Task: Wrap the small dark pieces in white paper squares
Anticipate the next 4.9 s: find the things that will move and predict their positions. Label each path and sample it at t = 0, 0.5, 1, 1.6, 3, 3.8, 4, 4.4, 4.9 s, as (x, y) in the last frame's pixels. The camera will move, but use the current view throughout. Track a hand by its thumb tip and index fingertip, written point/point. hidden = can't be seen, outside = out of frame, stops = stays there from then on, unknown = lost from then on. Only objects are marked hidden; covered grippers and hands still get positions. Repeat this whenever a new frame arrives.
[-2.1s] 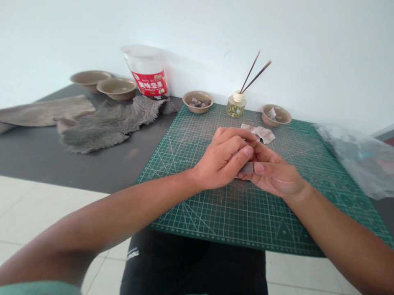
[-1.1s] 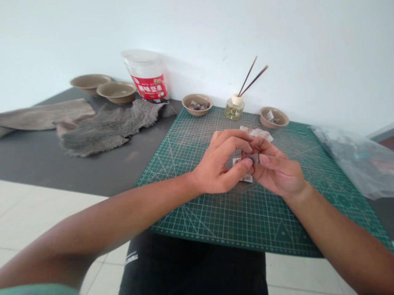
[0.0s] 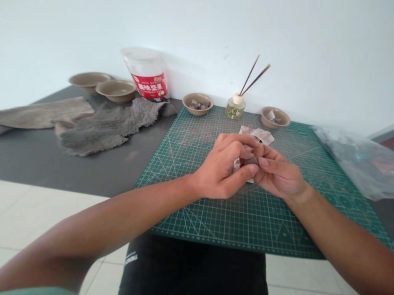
small dark stone piece: (251, 162) (249, 162) (248, 156) (237, 166) (245, 163) (237, 165) (238, 165) stops
left hand: (257, 169)/(252, 165) (256, 168)/(252, 168) (238, 149)/(245, 146) (235, 177)/(237, 163) (233, 179)/(233, 162) stops
right hand: (260, 161)/(262, 165) (258, 163)/(257, 156) (253, 156)/(253, 153) (239, 173)/(238, 173) (244, 170)/(244, 174) (244, 169)/(245, 174) (242, 173)/(243, 178) (244, 172)/(246, 177) (242, 176)/(244, 181)

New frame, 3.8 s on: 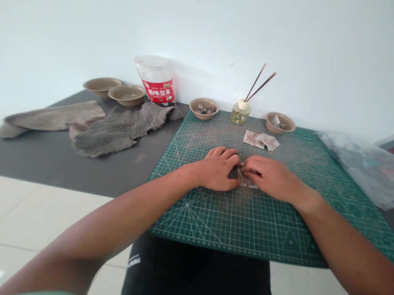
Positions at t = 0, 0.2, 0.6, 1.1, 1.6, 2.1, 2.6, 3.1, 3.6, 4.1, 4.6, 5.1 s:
small dark stone piece: (243, 170) (244, 170) (245, 170) (244, 173) (244, 175) (243, 175) (247, 166) (248, 166) (250, 167) (244, 174) (252, 177) (245, 166)

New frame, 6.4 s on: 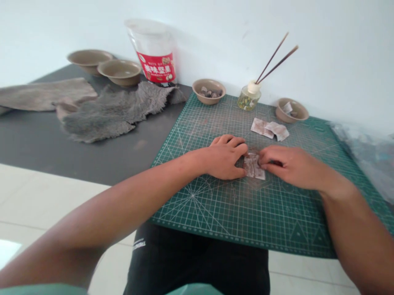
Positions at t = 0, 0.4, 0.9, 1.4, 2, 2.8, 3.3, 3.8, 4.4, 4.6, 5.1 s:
small dark stone piece: (260, 162) (255, 168) (261, 159) (249, 167) (255, 170) (254, 157) (258, 171) (256, 157) (250, 160) (257, 167) (256, 158)

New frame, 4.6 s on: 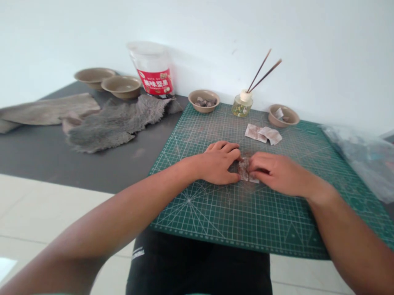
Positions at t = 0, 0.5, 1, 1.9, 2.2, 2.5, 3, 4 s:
small dark stone piece: (249, 170) (247, 162) (244, 171) (248, 172) (250, 172) (252, 166) (247, 158) (251, 160)

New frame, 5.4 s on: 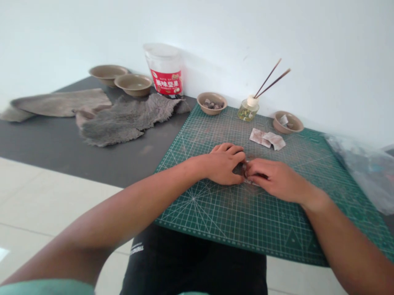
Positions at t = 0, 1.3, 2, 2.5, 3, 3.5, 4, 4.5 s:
small dark stone piece: (246, 173) (244, 166) (255, 163) (247, 173) (256, 173) (250, 161) (252, 179) (253, 170)

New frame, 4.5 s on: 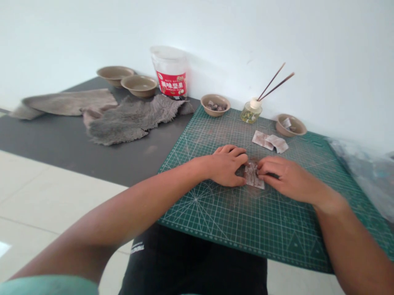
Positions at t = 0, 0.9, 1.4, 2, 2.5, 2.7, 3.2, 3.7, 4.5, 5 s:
small dark stone piece: (257, 173) (257, 173) (252, 169) (252, 177) (259, 165) (249, 176) (265, 158) (276, 157) (274, 161) (275, 164)
left hand: (246, 183)/(245, 167) (246, 184)/(246, 166) (246, 183)/(246, 166) (246, 184)/(246, 166) (246, 183)/(246, 166) (246, 183)/(246, 167) (268, 175)/(266, 156) (274, 165)/(274, 148) (277, 170)/(287, 158) (279, 168)/(278, 168)
right hand: (261, 177)/(259, 180) (257, 176)/(258, 180) (258, 175)/(258, 179) (258, 175)/(258, 179) (259, 172)/(261, 176) (257, 177)/(258, 181) (268, 160)/(267, 154) (285, 157)/(282, 153) (281, 161)/(272, 152) (277, 163)/(267, 149)

